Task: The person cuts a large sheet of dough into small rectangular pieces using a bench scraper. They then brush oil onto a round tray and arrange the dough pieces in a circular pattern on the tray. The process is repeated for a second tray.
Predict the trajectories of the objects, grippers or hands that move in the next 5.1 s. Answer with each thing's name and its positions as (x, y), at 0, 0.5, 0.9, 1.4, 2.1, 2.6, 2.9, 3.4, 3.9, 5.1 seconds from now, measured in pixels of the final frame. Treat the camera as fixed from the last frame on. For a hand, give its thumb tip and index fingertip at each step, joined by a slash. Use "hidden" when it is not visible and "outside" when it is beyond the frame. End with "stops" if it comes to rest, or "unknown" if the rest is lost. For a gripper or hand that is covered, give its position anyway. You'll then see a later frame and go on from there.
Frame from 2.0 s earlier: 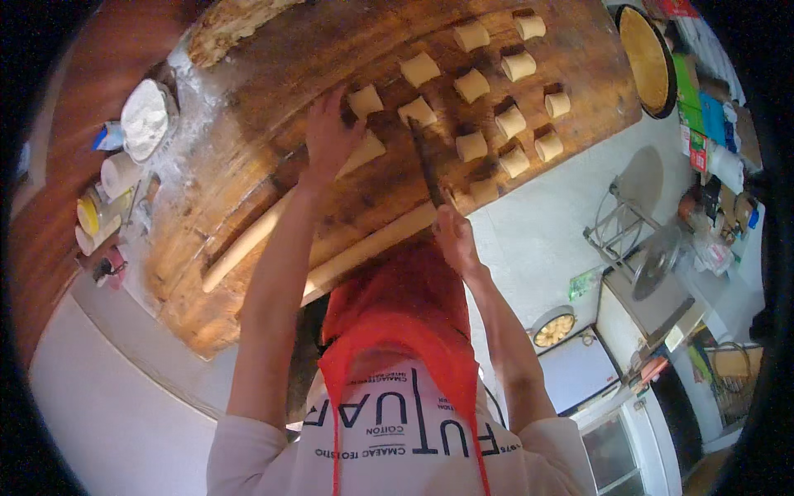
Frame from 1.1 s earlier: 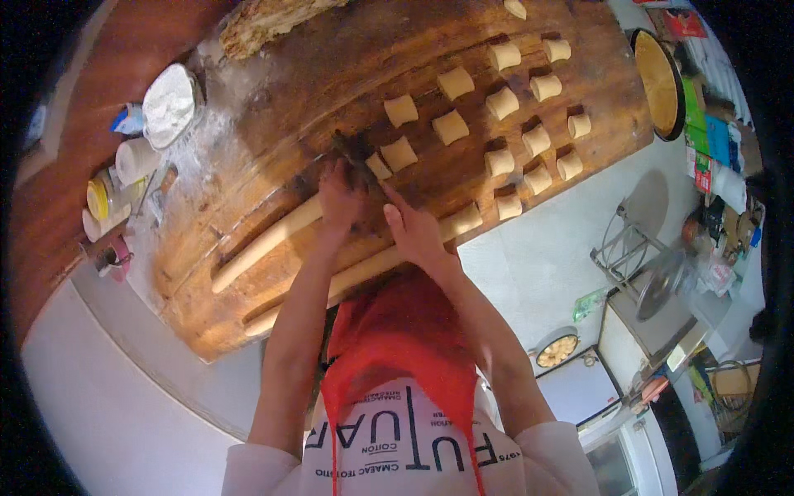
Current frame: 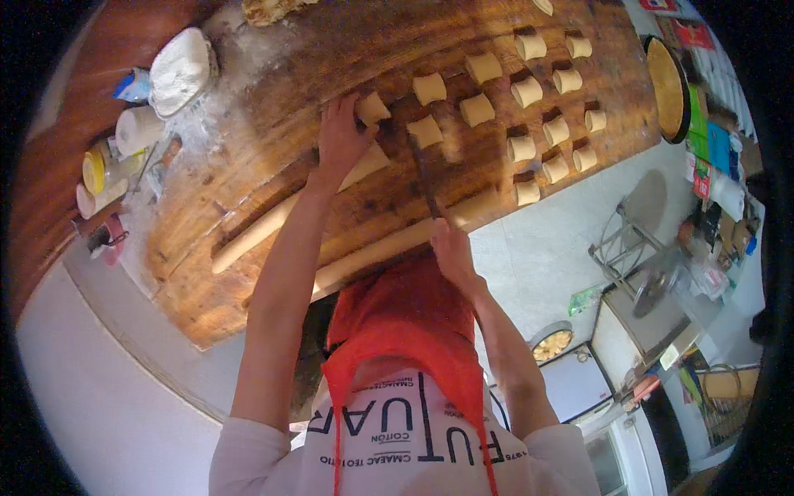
dark cleaver: (423, 176) (353, 172) (366, 173) (461, 210) (466, 209) (510, 232) (479, 241) (447, 227) (490, 239) (468, 247)
long dough rope: (378, 250) (378, 250) (378, 250) (378, 250) (390, 269) (517, 321) (517, 321) (353, 279) (329, 259) (329, 259)
small dough piece: (372, 109) (431, 89) stops
small dough piece: hidden hidden hidden (395, 149) (373, 110) stops
small dough piece: hidden hidden hidden hidden (471, 194) (481, 176) (480, 161) stops
small dough piece: hidden hidden hidden hidden hidden hidden hidden (453, 202) (472, 202) (475, 211)
left hand: (366, 121)/(355, 102) (351, 168)/(344, 159) (358, 166)/(343, 149) (395, 168)/(385, 147) (451, 204)/(444, 189) (467, 186)/(464, 158) (433, 187)/(424, 168) (433, 217)/(425, 202) (461, 214)/(461, 190) (435, 204)/(426, 179)
right hand: (434, 221)/(435, 208) (377, 212)/(380, 197) (392, 212)/(390, 190) (476, 265)/(475, 244) (481, 247)/(483, 227) (523, 275)/(513, 259) (490, 267)/(487, 247) (465, 260)/(465, 240) (495, 285)/(494, 267) (474, 288)/(475, 269)

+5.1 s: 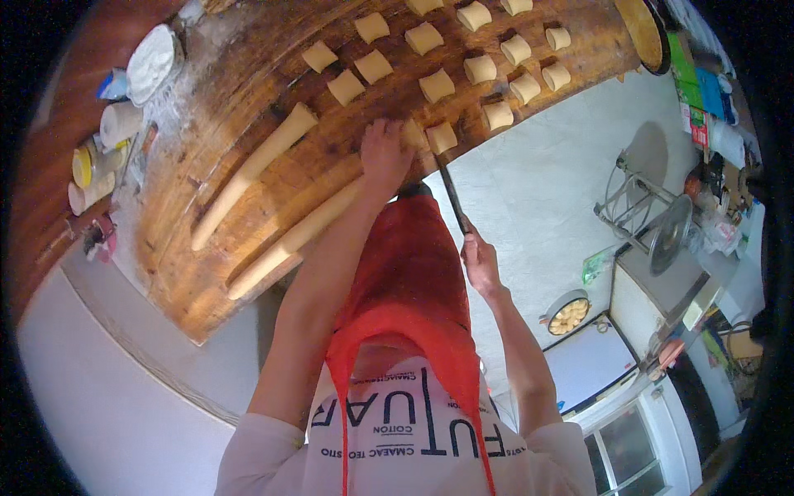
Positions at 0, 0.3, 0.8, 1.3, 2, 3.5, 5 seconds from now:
dark cleaver: (448, 187) (414, 207) (374, 184) (379, 176) (348, 188) (370, 219) (348, 138)
long dough rope: (304, 231) (302, 231) (291, 242) (291, 240) (282, 246) (286, 244) (328, 253)
small dough piece: (319, 56) (319, 56) (319, 56) (319, 56) (319, 56) (319, 56) (289, 92)
left hand: (404, 147)/(390, 122) (379, 182)/(363, 157) (367, 182)/(358, 168) (364, 183)/(354, 168) (345, 200)/(337, 186) (353, 205)/(347, 187) (300, 107)/(290, 91)
right hand: (460, 231)/(460, 213) (425, 228)/(422, 209) (402, 225)/(399, 207) (395, 205)/(392, 184) (372, 220)/(372, 202) (389, 255)/(389, 236) (361, 184)/(365, 166)

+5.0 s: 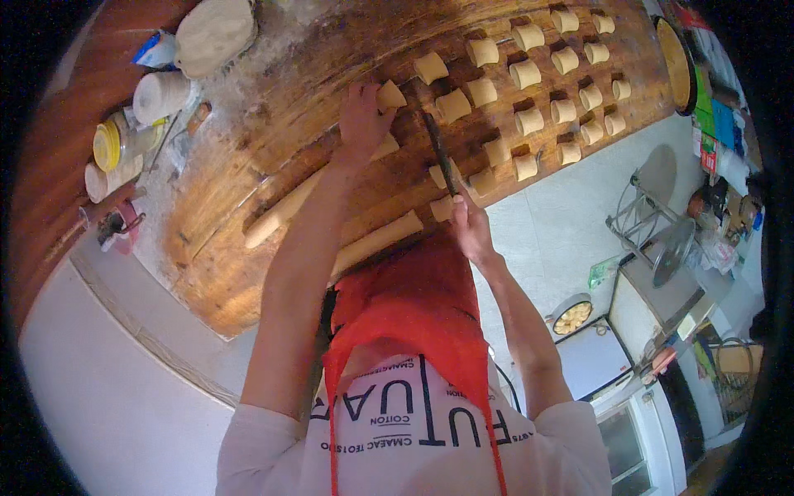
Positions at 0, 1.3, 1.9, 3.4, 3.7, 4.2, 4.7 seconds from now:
dark cleaver: (439, 151) (341, 173) (394, 194) (300, 193) (302, 184) (390, 221) (398, 237)
long dough rope: (300, 198) (285, 211) (287, 209) (270, 225) (264, 228) (274, 217) (274, 217)
long dough rope: (376, 242) (376, 242) (376, 242) (376, 242) (376, 242) (376, 242) (321, 259)
small dough piece: hidden (359, 158) (363, 140) (328, 123) stops
small dough piece: hidden hidden hidden (317, 184) (317, 184) (299, 167) (296, 170)
left hand: (386, 110)/(378, 91) (340, 168)/(333, 158) (355, 147)/(346, 124) (307, 195)/(300, 179) (303, 194)/(296, 181) (312, 178)/(297, 163) (389, 220)/(382, 205)
right hand: (452, 200)/(451, 181) (361, 207)/(366, 184) (407, 234)/(409, 208) (321, 225)/(326, 204) (326, 216)/(328, 195) (412, 275)/(415, 251) (416, 272)/(415, 248)

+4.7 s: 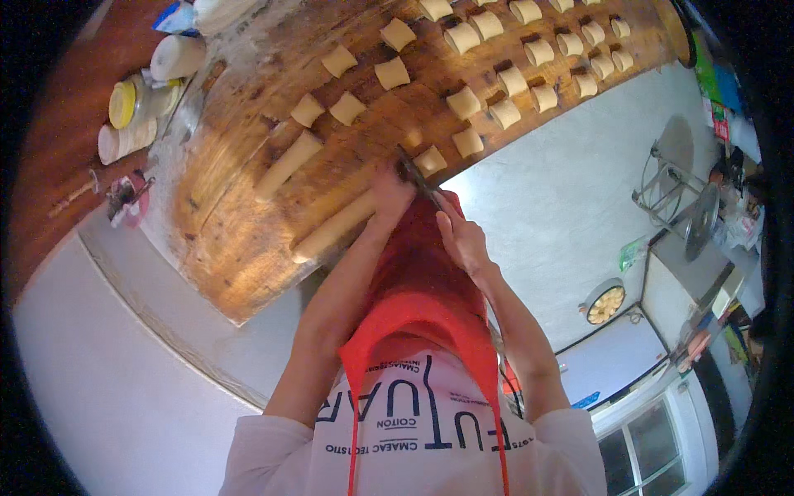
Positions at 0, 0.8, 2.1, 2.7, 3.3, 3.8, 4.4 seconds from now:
dark cleaver: (419, 179) (471, 194) (379, 206) (424, 225) (358, 214) (370, 202) (350, 232)
long dough rope: (339, 224) (391, 188) (320, 238) (318, 237) (310, 242) (309, 242) (304, 247)
small dough piece: (429, 161) (411, 116) stops
small dough piece: hidden hidden (391, 186) (390, 167) (375, 157) stops
left hand: (410, 173)/(401, 158) (409, 134)/(398, 112) (374, 194)/(367, 184) (391, 177)/(380, 153) (356, 200)/(351, 189) (358, 203)/(350, 188) (346, 215)/(342, 204)
right hand: (442, 216)/(440, 192) (484, 234)/(482, 217) (402, 241)/(401, 222) (438, 260)/(439, 239) (381, 249)/(384, 229) (384, 236)/(384, 217) (368, 262)/(372, 243)

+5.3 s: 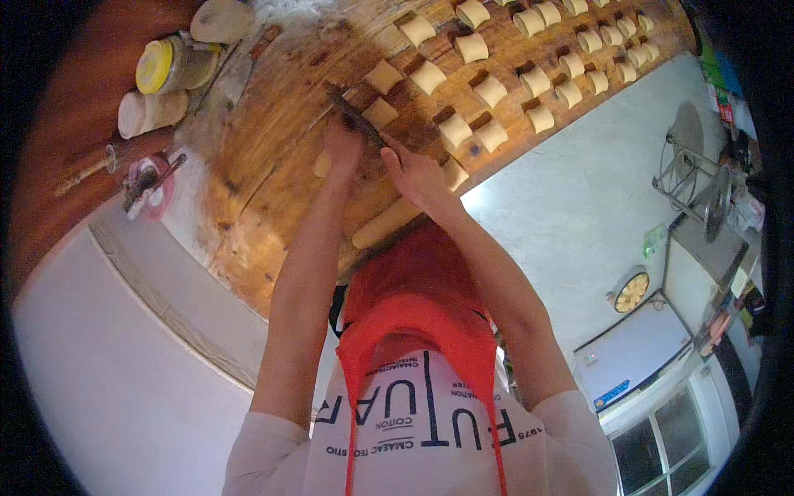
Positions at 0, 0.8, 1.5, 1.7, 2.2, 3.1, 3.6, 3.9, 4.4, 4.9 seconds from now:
dark cleaver: (355, 118) (334, 143) (322, 164) (317, 162) (330, 179) (380, 204) (426, 237) (379, 235) (377, 241) (358, 245)
small dough piece: hidden hidden hidden hidden hidden (406, 201) (380, 170) stops
left hand: (358, 121)/(348, 110) (343, 150)/(332, 137) (333, 164)/(326, 154) (332, 168)/(327, 162) (319, 183)/(312, 175) (389, 220)/(377, 200) (384, 194)/(371, 171) (374, 229)/(366, 217) (373, 233)/(361, 218) (360, 237)/(346, 222)
right hand: (389, 154)/(392, 142) (371, 176)/(369, 157) (361, 193)/(357, 170) (355, 194)/(356, 176) (373, 208)/(368, 184) (405, 235)/(405, 215) (443, 266)/(440, 245) (405, 263)/(402, 243) (403, 263)/(401, 243) (395, 263)/(388, 242)

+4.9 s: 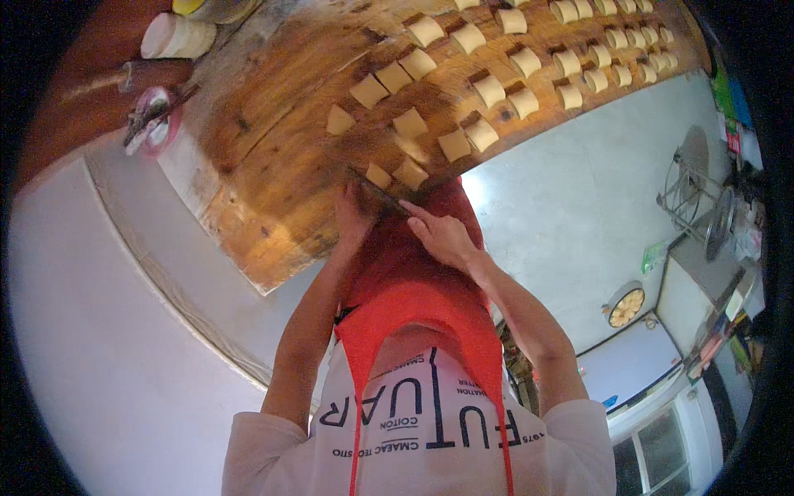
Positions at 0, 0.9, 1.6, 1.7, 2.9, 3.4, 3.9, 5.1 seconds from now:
dark cleaver: (376, 192) (366, 208) (299, 70) (293, 68) (268, 77) (268, 77) (268, 77) hidden
tapered dough end piece: hidden (340, 201) (362, 154) (362, 151) outside outside outside hidden
tapered dough end piece: (339, 120) (339, 120) (343, 123) (343, 123) hidden outside hidden hidden
left hand: (372, 198)/(359, 180) (339, 203)/(329, 196) (353, 154)/(344, 142) (352, 149)/(344, 136) outside (485, 165)/(482, 152) (612, 176)/(616, 170) (693, 111)/(692, 108)
right hand: (411, 222)/(405, 201) (415, 226)/(407, 206) (348, 100)/(330, 74) (339, 92)/(317, 70) (526, 224)/(528, 213) (551, 201)/(550, 191) (577, 220)/(575, 214) (633, 194)/(628, 193)

